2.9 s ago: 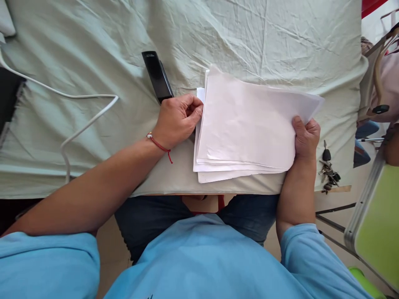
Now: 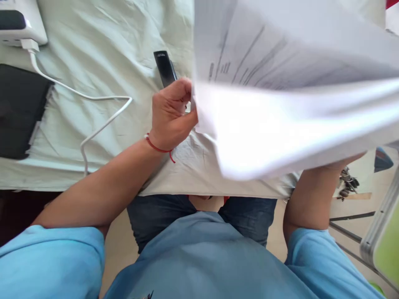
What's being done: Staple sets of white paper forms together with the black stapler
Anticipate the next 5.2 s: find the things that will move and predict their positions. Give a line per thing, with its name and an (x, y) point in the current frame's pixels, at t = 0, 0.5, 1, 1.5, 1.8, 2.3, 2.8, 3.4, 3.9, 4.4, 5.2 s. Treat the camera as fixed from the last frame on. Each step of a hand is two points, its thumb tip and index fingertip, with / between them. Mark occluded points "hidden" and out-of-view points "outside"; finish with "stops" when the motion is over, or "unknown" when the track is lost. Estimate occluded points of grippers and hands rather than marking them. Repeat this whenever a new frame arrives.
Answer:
stack of white paper forms: (290, 91) (268, 78) (273, 104) (262, 140) (252, 149) (263, 139) (246, 138) (246, 138) (246, 138) (246, 136) (251, 149)
black stapler: (167, 73) (167, 73) (167, 73) (167, 73) (167, 73) (167, 73) (167, 73) (167, 73) (167, 73) (167, 73) (189, 95)
right hand: (349, 120)/(338, 112) (298, 132)/(318, 114) unknown

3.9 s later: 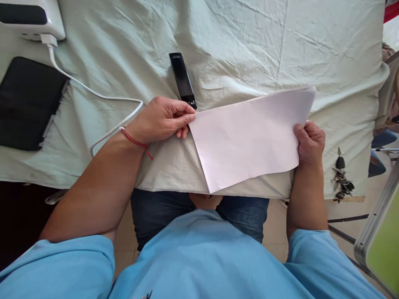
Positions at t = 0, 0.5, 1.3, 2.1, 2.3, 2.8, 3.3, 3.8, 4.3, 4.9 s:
stack of white paper forms: (251, 140) (250, 138) (254, 151) (256, 143) (257, 145) (259, 147) (261, 145) (258, 146) (257, 146) (258, 135)
black stapler: (183, 80) (183, 80) (201, 97) (204, 97) (204, 97) (204, 98) (205, 98) (205, 99) (202, 89) (199, 82)
left hand: (201, 121)/(198, 125) (191, 106)/(185, 116) (201, 110)/(201, 99) (201, 126)/(198, 110) (196, 125)/(197, 110) (198, 126)/(203, 130) (197, 120)/(211, 111) (201, 123)/(213, 114) (201, 112)/(206, 98) (206, 125)/(195, 123)
right hand: (293, 125)/(293, 129) (290, 123)/(293, 127) (290, 128)/(293, 129) (290, 128)/(295, 128) (290, 128)/(296, 129) (291, 130)/(297, 130) (297, 130)/(300, 129) (294, 128)/(295, 128) (290, 131)/(293, 129) (299, 127)/(300, 124)

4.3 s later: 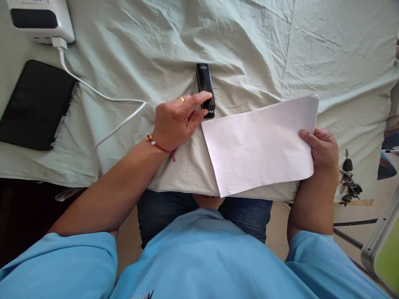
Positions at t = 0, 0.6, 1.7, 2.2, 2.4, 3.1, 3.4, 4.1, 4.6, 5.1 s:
stack of white paper forms: (261, 147) (263, 136) (256, 136) (254, 140) (254, 143) (251, 140) stops
left hand: (205, 112)/(210, 98) (210, 126)/(198, 123) (211, 121)/(196, 120) (210, 115)/(195, 112) (210, 116)/(193, 110) (203, 116)/(194, 118) (203, 115)/(192, 120) (206, 115)/(180, 121) (202, 108)/(193, 118) (194, 116)/(188, 122)
right hand: (295, 132)/(298, 130) (305, 127)/(305, 124) (294, 128)/(297, 124) (289, 129)/(292, 124) (288, 130)/(292, 125) (290, 130)/(294, 126) (291, 130)/(294, 126) (290, 131)/(294, 127) (292, 131)/(293, 127) (293, 131)/(296, 131)

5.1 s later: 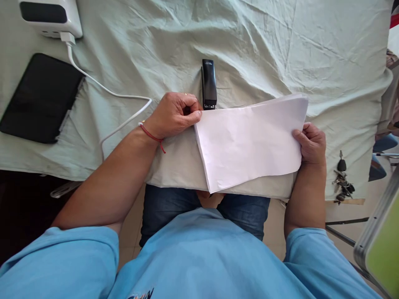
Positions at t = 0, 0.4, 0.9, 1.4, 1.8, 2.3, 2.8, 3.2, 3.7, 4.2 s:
stack of white paper forms: (251, 141) (251, 141) (255, 140) (256, 141) (255, 141) (259, 141) (253, 142) (256, 142) (257, 141) (262, 141)
left hand: (198, 114)/(191, 120) (202, 118)/(195, 113) (207, 112)/(206, 117) (207, 117)/(203, 123) (207, 121)/(202, 122) (210, 118)/(208, 124) (207, 120)/(205, 128) (206, 118)/(216, 113) (206, 117)/(215, 117) (205, 115)/(218, 111)
right hand: (292, 131)/(294, 132) (291, 131)/(294, 132) (298, 131)/(302, 132) (298, 131)/(303, 132) (298, 130)/(301, 133) (300, 131)/(304, 132) (290, 134)/(291, 132) (295, 131)/(293, 127) (302, 127)/(298, 124) (307, 125)/(304, 127)

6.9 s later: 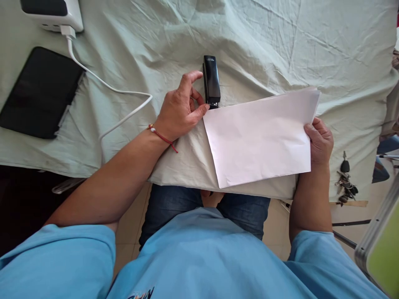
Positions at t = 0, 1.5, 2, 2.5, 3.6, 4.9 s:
left hand: (208, 104)/(203, 78) (200, 111)/(208, 113) (203, 113)/(210, 113) (207, 116)/(216, 83) (206, 103)/(205, 96) (207, 109)/(204, 113)
right hand: (303, 125)/(306, 120) (297, 124)/(307, 112) (296, 127)/(304, 115) (303, 125)/(309, 116) (303, 125)/(309, 119) (307, 123)/(313, 117)

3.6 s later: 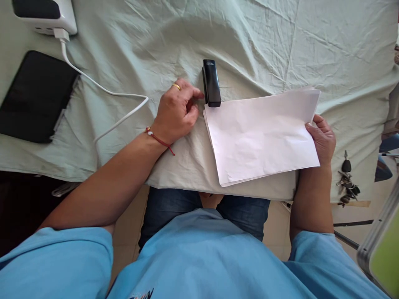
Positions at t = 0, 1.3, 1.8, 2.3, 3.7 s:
left hand: (203, 104)/(202, 96) (205, 110)/(202, 114) (204, 112)/(202, 115) (206, 99)/(202, 110) (209, 105)/(210, 88)
right hand: (303, 125)/(309, 118) (307, 123)/(313, 116) (305, 122)/(308, 120) (308, 117)/(312, 117) (306, 119)/(314, 112)

